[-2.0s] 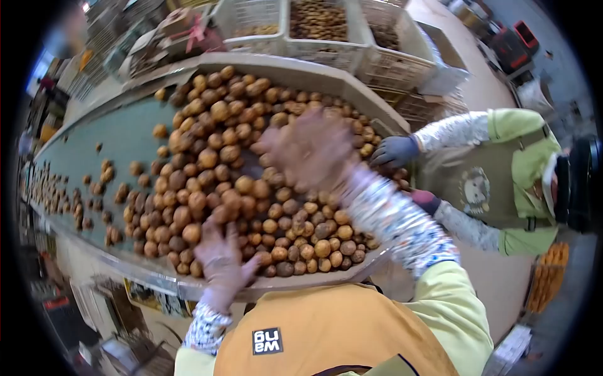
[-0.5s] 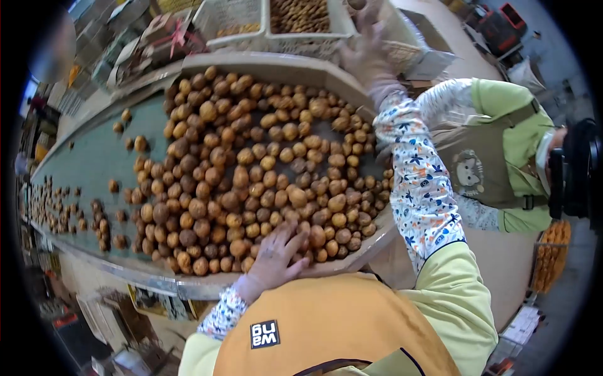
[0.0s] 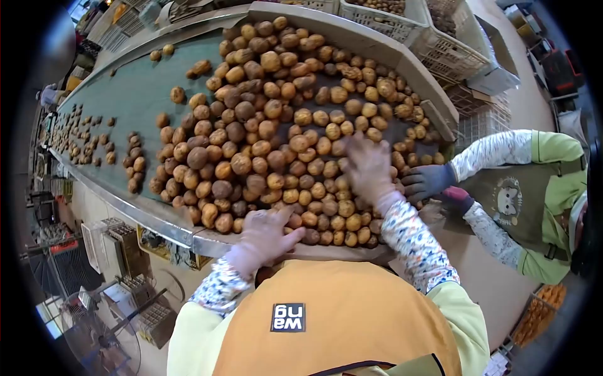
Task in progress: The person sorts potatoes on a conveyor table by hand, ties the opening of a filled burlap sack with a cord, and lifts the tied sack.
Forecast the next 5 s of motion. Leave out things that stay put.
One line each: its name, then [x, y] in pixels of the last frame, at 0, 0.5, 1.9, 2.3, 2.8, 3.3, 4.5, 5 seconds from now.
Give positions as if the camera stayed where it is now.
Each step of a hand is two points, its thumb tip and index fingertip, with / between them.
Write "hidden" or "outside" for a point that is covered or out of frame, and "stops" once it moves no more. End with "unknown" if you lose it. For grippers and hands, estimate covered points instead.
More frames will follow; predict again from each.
left hand: [302, 232]/[290, 212] [277, 237]/[267, 214] [274, 229]/[260, 179] [295, 233]/[296, 198] [263, 242]/[263, 206] [255, 229]/[252, 191] [186, 222]/[186, 199] [261, 261]/[242, 198]
right hand: [340, 167]/[345, 140] [325, 181]/[327, 152] [297, 109]/[290, 89] [287, 135]/[296, 104] [299, 189]/[293, 162] [313, 183]/[313, 153] [235, 170]/[223, 154] outside

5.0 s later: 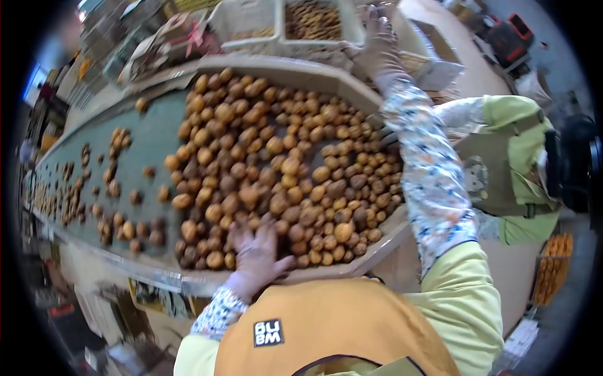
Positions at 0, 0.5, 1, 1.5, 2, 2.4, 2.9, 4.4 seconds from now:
left hand: [290, 259]/[271, 223] [256, 266]/[240, 239] [254, 250]/[249, 235] [278, 273]/[266, 250] [265, 277]/[260, 260] [189, 221]/[170, 188] [242, 281]/[244, 250] [182, 280]/[176, 267]
right hand: [341, 40]/[355, 19] [298, 187]/[297, 160] [273, 223]/[261, 208] [273, 180]/[271, 171] [259, 198]/[249, 182] [255, 164]/[247, 151] [230, 189]/[229, 157] [238, 210]/[235, 207]

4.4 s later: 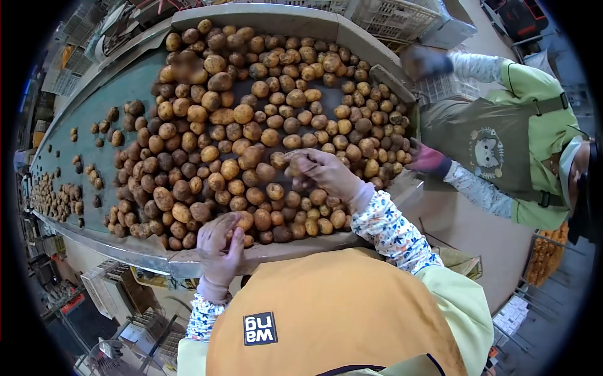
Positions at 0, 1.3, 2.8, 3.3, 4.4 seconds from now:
dark brown potato: hidden hidden [190, 156] [166, 127] hidden
left hand: [240, 231]/[236, 218] [158, 243]/[151, 232] [197, 249]/[188, 233] [173, 252]/[168, 243] [130, 243]/[111, 213]
right hand: [297, 163]/[287, 163] [237, 181]/[216, 157] [211, 168]/[193, 147] [187, 148]/[160, 117] [218, 164]/[214, 119]

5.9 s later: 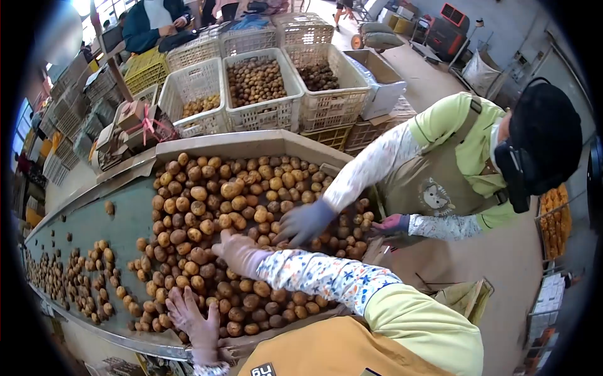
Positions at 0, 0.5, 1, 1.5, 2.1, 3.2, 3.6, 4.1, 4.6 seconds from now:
left hand: [214, 308]/[183, 289] [290, 329]/[278, 304] [261, 322]/[231, 290] [203, 333]/[195, 322] [250, 333]/[224, 307] [259, 347]/[236, 307] [161, 327]/[135, 298] [161, 329]/[138, 302] [205, 352]/[199, 330]
right hand: [235, 258]/[223, 248] [258, 90]/[281, 71] [283, 253]/[285, 235] [220, 224]/[218, 219] [232, 138]/[233, 125] [259, 83]/[286, 56] [222, 259]/[215, 232] [210, 313]/[193, 286] [214, 258]/[192, 234]

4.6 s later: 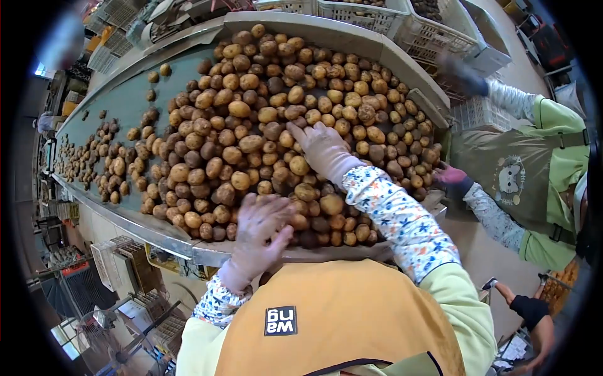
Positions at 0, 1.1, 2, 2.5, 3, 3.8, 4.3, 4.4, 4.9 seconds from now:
large oval tan potato: hidden hidden [135, 161] [135, 161] [135, 161] [135, 161] [172, 181] [175, 168] [209, 206]
left hand: [288, 231]/[291, 211] [264, 219]/[260, 198] [291, 236]/[291, 198] [244, 231]/[230, 198] [264, 246]/[258, 219] [299, 250]/[276, 196] [193, 222]/[163, 180] [223, 224]/[186, 175] [239, 264]/[225, 228]
right hand: [309, 149]/[294, 123] [309, 98]/[299, 81] outside [292, 157]/[292, 125] [329, 159]/[332, 137] [317, 28]/[328, 5] [305, 157]/[319, 119] [285, 191]/[293, 149] [324, 191]/[335, 169]

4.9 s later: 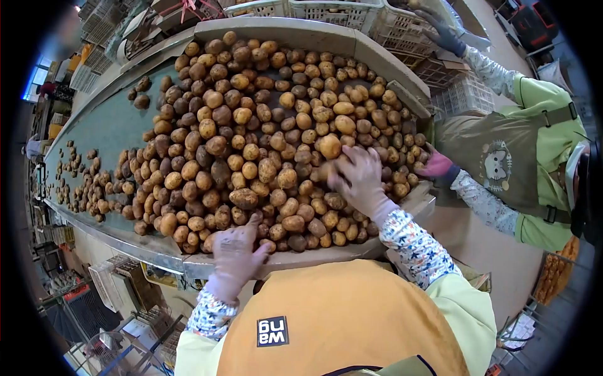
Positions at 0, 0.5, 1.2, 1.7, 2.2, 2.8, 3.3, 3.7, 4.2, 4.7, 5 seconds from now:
dark round potato: hidden hidden hidden hidden hidden hidden hidden hidden hidden [254, 235] [211, 234]
dark brown potato: hidden hidden hidden hidden hidden hidden hidden hidden [144, 168] [163, 154] hidden
left hand: [270, 245]/[255, 217] [230, 218]/[207, 189] [241, 248]/[224, 215] [233, 206]/[237, 187] [252, 194]/[247, 150] [251, 248]/[232, 202] [223, 260]/[211, 237] [250, 277]/[250, 250] [172, 218]/[162, 195] [161, 175]/[147, 147] [214, 261]/[181, 203]
right hand: [331, 180]/[338, 162] [292, 136]/[282, 126] [297, 169]/[308, 133] [244, 191]/[234, 152] [271, 219]/[276, 166] [245, 161]/[248, 120] [282, 217]/[287, 180] [239, 197]/[235, 182] [236, 230]/[240, 179] [245, 214]/[234, 201] [195, 232]/[189, 221]

